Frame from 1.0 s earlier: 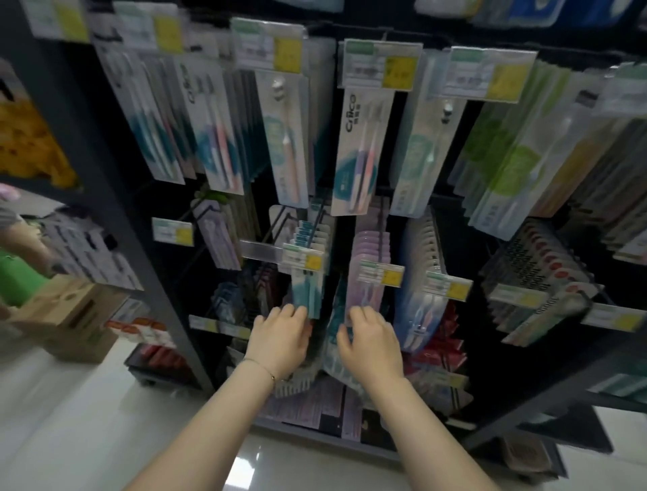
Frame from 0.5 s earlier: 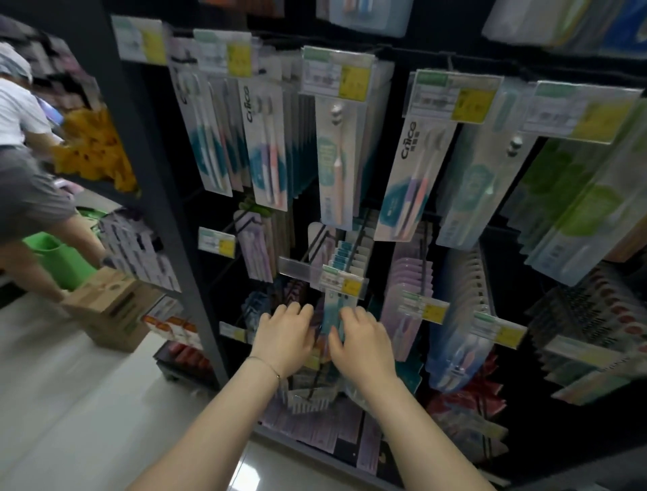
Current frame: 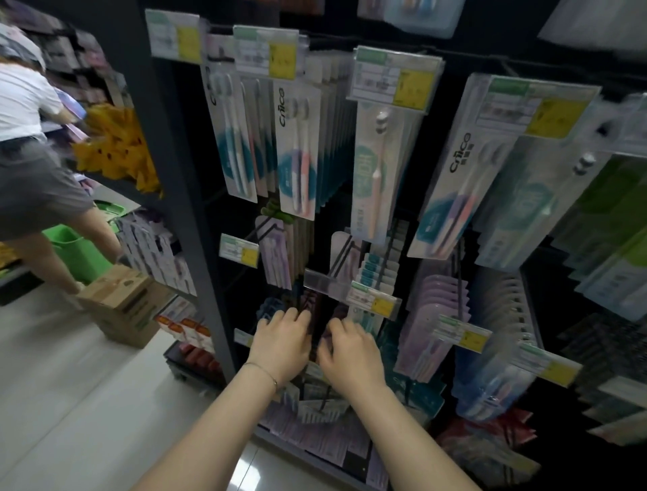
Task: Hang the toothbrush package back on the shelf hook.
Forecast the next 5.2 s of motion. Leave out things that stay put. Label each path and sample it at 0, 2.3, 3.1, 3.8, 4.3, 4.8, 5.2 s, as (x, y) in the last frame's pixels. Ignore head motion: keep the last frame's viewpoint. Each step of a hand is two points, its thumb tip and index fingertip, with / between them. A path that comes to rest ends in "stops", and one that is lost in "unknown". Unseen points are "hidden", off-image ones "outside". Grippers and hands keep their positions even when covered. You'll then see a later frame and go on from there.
pale pink toothbrush package: (344, 263) (332, 261) (299, 286) (299, 325) (354, 356) (406, 361) (422, 355)
left hand: (310, 332)/(308, 319) (328, 259)/(328, 265) (296, 277)/(298, 285) (294, 316)/(293, 326) (343, 350)/(340, 361) (393, 353)/(395, 361) (406, 344)/(414, 350)
right hand: (322, 341)/(328, 336) (331, 275)/(335, 268) (316, 289)/(319, 283) (316, 330)/(319, 323) (367, 361)/(365, 359) (422, 359)/(420, 357) (439, 360)/(441, 349)

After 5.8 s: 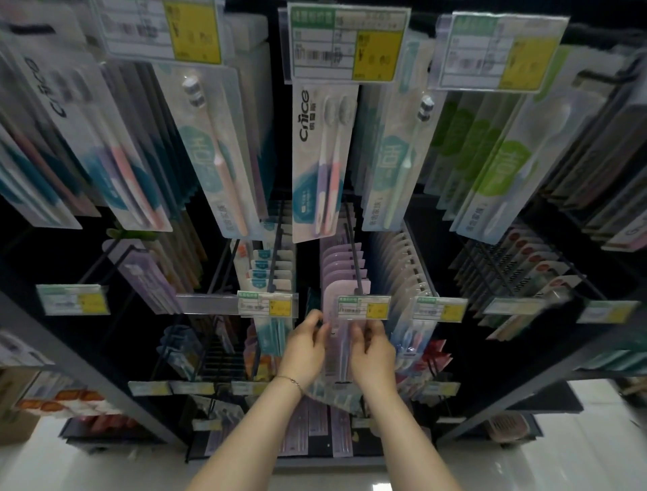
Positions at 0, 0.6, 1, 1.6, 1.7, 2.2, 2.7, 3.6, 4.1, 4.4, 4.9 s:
lilac toothbrush package: (145, 275) (145, 275) (145, 275) (145, 275) (145, 275) (145, 275) (141, 279) (144, 341) (189, 348) (226, 360) (284, 372)
left hand: (326, 324)/(331, 330) (303, 349)/(305, 344) (259, 354)/(258, 344) (156, 345)/(159, 333) (147, 338)/(151, 327) (128, 302)/(131, 296) (136, 294)/(124, 274) (122, 326)/(126, 322) (169, 346)/(169, 348) (206, 359)/(203, 363) (264, 365)/(264, 368)
right hand: (356, 324)/(355, 323) (335, 353)/(346, 339) (290, 373)/(296, 367) (196, 356)/(203, 351) (184, 340)/(196, 329) (159, 294)/(185, 272) (141, 304)/(160, 277) (156, 320)/(150, 322) (204, 337)/(195, 344) (244, 352)/(240, 355) (306, 356)/(300, 361)

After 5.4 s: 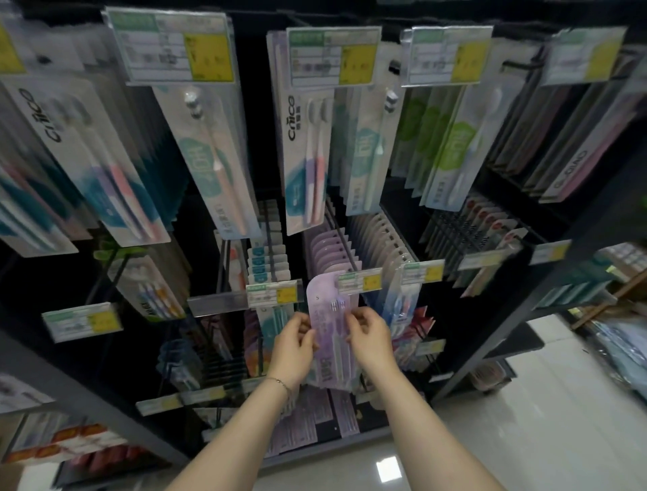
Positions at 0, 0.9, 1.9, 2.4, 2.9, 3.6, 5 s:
lilac toothbrush package: (333, 330) (344, 315) (354, 322) (343, 316) (339, 307) stops
left hand: (311, 329)/(316, 328) (327, 317)/(334, 312) (335, 315)/(341, 315) (326, 314)/(330, 310) (324, 320)/(320, 315) (392, 344)/(393, 332) (398, 443)/(405, 438)
right hand: (347, 314)/(344, 318) (360, 302)/(357, 305) (367, 304)/(364, 310) (359, 305)/(355, 304) (373, 317)/(368, 312) (423, 349)/(428, 343) (434, 451)/(438, 445)

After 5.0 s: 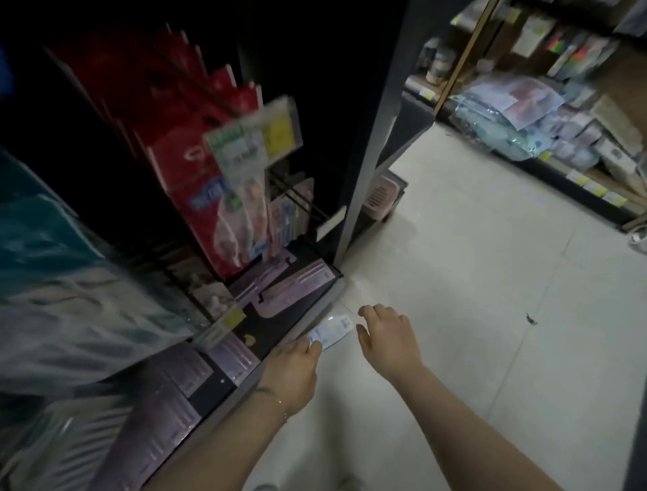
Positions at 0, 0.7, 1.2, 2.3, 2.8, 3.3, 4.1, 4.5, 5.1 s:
oval blue and white toothbrush package: (323, 335) (323, 335) (326, 337) (446, 275) hidden hidden hidden hidden hidden
left hand: (308, 359)/(315, 343) (312, 361)/(316, 347) (318, 361)/(317, 339) (426, 303)/(413, 279) unknown
right hand: (361, 331)/(363, 319) (354, 346)/(356, 337) (352, 359)/(354, 349) (429, 309)/(428, 310) outside unknown

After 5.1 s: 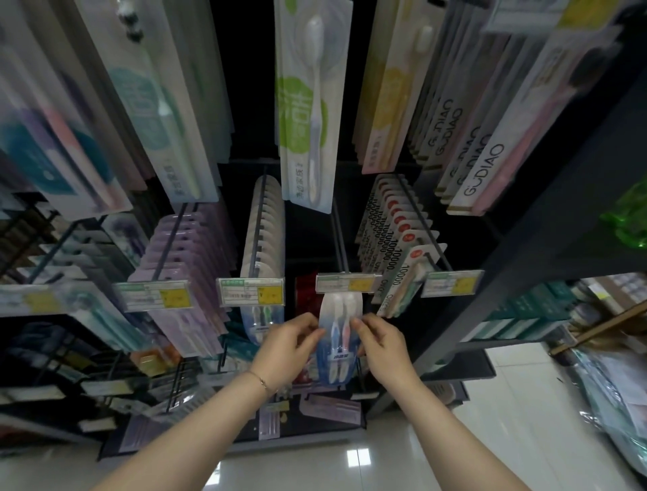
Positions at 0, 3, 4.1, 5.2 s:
oval blue and white toothbrush package: (339, 334) (317, 224) (306, 226) (306, 226)
left hand: (324, 330)/(321, 339) (301, 353)/(305, 336) (246, 375)/(252, 354) (158, 235)/(160, 223)
right hand: (354, 321)/(348, 333) (324, 231)/(330, 241) (330, 327)/(344, 325) (270, 214)/(294, 210)

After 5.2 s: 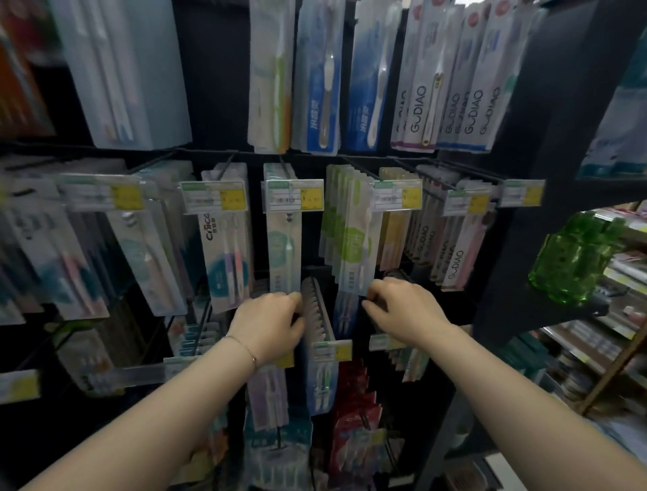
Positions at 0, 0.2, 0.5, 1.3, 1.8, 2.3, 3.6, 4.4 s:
white Cnice twin toothbrush package: (226, 255) (226, 255) (226, 255) (226, 255) (226, 255) (226, 255) (190, 271) (88, 296)
left hand: (307, 310)/(300, 305) (278, 302)/(271, 297) (237, 294)/(230, 288) (189, 270)/(185, 264) (154, 289)/(154, 284) (166, 292)/(172, 280) (170, 260)/(169, 265) (59, 301)/(60, 303)
right hand: (361, 295)/(367, 293) (333, 288)/(338, 282) (294, 279)/(301, 274) (230, 260)/(241, 258) (206, 273)/(220, 274) (233, 252)/(251, 250) (195, 267)/(199, 261) (86, 294)/(93, 285)

